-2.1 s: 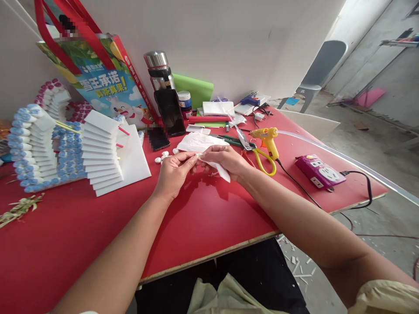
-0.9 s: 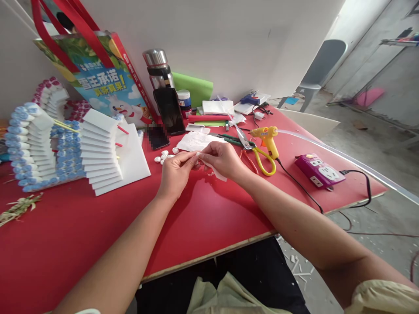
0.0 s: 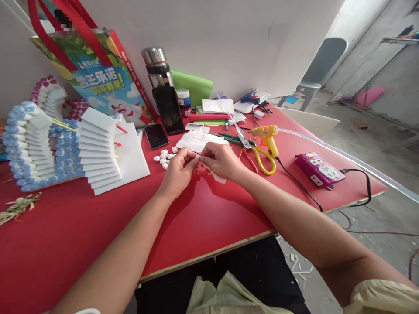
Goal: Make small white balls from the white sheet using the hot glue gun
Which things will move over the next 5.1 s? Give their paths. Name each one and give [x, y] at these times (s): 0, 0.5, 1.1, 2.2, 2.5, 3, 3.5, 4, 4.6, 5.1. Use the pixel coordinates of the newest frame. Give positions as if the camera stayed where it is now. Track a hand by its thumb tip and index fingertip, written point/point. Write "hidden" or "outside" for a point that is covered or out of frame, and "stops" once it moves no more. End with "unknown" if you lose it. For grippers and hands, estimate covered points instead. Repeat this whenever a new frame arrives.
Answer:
small white tissue piece: [211, 170] [214, 169] [206, 160] [206, 165] [206, 163] [207, 165] [207, 164] [204, 167] [201, 158] [203, 155]
left hand: [205, 158]/[200, 161] [202, 155]/[201, 155] [199, 154]/[198, 154] [200, 155]/[201, 152] [202, 154]/[203, 150] [202, 154]/[199, 155] [203, 154]/[201, 153] [200, 155]/[202, 152] stops
right hand: [202, 159]/[203, 161] [203, 146]/[197, 158] [196, 154]/[199, 156] [201, 155]/[202, 158] stops

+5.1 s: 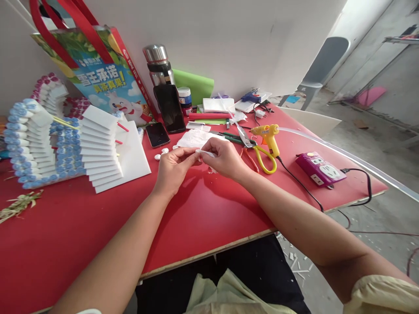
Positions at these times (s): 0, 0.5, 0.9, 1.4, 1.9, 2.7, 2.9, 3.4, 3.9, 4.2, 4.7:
small white tissue piece: [204, 154] [202, 155] [199, 156] [203, 155] [208, 157] [200, 154] [197, 154] [197, 155] [196, 150] [207, 156] [197, 152]
right hand: [202, 155]/[205, 156] [203, 158]/[206, 159] [203, 160]/[203, 162] [202, 157]/[204, 159] [211, 130]/[198, 150] [200, 157]/[203, 161] [202, 156]/[201, 160] [200, 157]/[199, 164] [197, 151]/[202, 157] [206, 142]/[199, 157] [198, 154]/[199, 162]

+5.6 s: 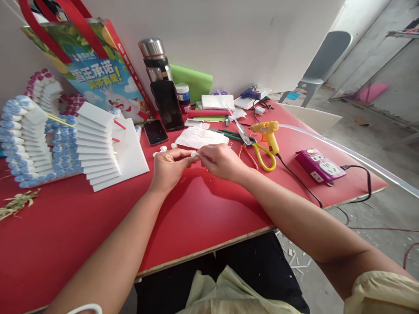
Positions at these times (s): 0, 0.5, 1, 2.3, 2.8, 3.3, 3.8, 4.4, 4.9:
left hand: [199, 157]/[197, 153] [202, 159]/[198, 154] [207, 160]/[206, 155] [205, 156]/[198, 155] [200, 154]/[198, 147] [201, 154]/[199, 148] [202, 153]/[196, 149] [200, 154]/[198, 147] [205, 158]/[199, 156]
right hand: [201, 156]/[200, 164] [202, 160]/[202, 168] [201, 157]/[205, 166] [203, 156]/[203, 162] [203, 140]/[197, 151] [194, 154]/[197, 157] [203, 153]/[204, 157] [197, 153]/[202, 160] [199, 156]/[202, 164]

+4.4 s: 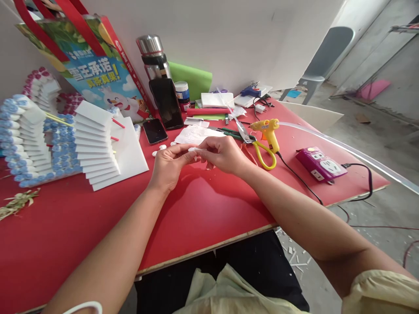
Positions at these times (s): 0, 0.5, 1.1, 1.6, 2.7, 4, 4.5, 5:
left hand: [199, 153]/[197, 145] [204, 157]/[198, 154] [200, 153]/[203, 149] [201, 157]/[203, 150] [201, 150]/[203, 150] [205, 155]/[203, 150] [191, 146]/[191, 149] [191, 148]/[193, 149]
right hand: [197, 152]/[202, 159] [198, 155]/[201, 162] [200, 154]/[205, 160] [201, 156]/[204, 160] [202, 145]/[202, 152] [205, 156]/[204, 159] [205, 125]/[206, 145] [198, 143]/[199, 150]

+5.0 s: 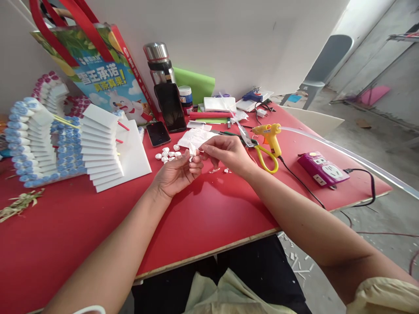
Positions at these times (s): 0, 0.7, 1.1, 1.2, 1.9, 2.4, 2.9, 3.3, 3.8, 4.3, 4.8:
small white tissue piece: [193, 151] [203, 154] [201, 158] [201, 157] [202, 154] [204, 157] [200, 158] [201, 153] [201, 154] [201, 159] [200, 160]
left hand: [195, 151]/[196, 152] [201, 155]/[202, 155] [200, 155]/[200, 159] [200, 155]/[201, 158] [202, 157]/[206, 150] [203, 159]/[208, 154] [204, 159]/[206, 155] [202, 154]/[203, 152] [203, 155]/[204, 153] [204, 158]/[204, 156] [198, 158]/[198, 158]
right hand: [202, 146]/[202, 153] [207, 158]/[200, 155] [209, 157]/[200, 157] [209, 155]/[202, 156] [205, 143]/[205, 158] [205, 144]/[208, 160] [204, 159]/[207, 162] [200, 157]/[204, 152] [204, 157]/[206, 157] [205, 161]/[206, 162] [208, 163]/[199, 159]

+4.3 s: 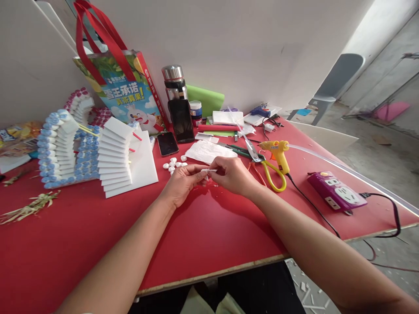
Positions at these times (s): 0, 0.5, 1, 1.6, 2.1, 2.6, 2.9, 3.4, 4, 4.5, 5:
small white tissue piece: [208, 172] [206, 173] [209, 178] [206, 176] [193, 185] [207, 172] [209, 170] [205, 167] [201, 168] [195, 166] [218, 178]
left hand: [210, 172]/[211, 169] [205, 171]/[204, 171] [208, 176]/[207, 177] [206, 175]/[207, 175] [198, 185]/[200, 189] [203, 171]/[207, 171] [208, 171]/[208, 170] [210, 170]/[207, 167] [206, 168]/[207, 166] [193, 164]/[194, 169] [222, 184]/[218, 179]
right hand: [211, 174]/[212, 175] [214, 177]/[205, 173] [213, 171]/[213, 176] [214, 171]/[209, 171] [210, 176]/[203, 169] [215, 175]/[207, 171] [218, 162]/[216, 160] [208, 170]/[207, 170] [209, 175]/[206, 175] [235, 164]/[237, 171] [226, 187]/[223, 178]

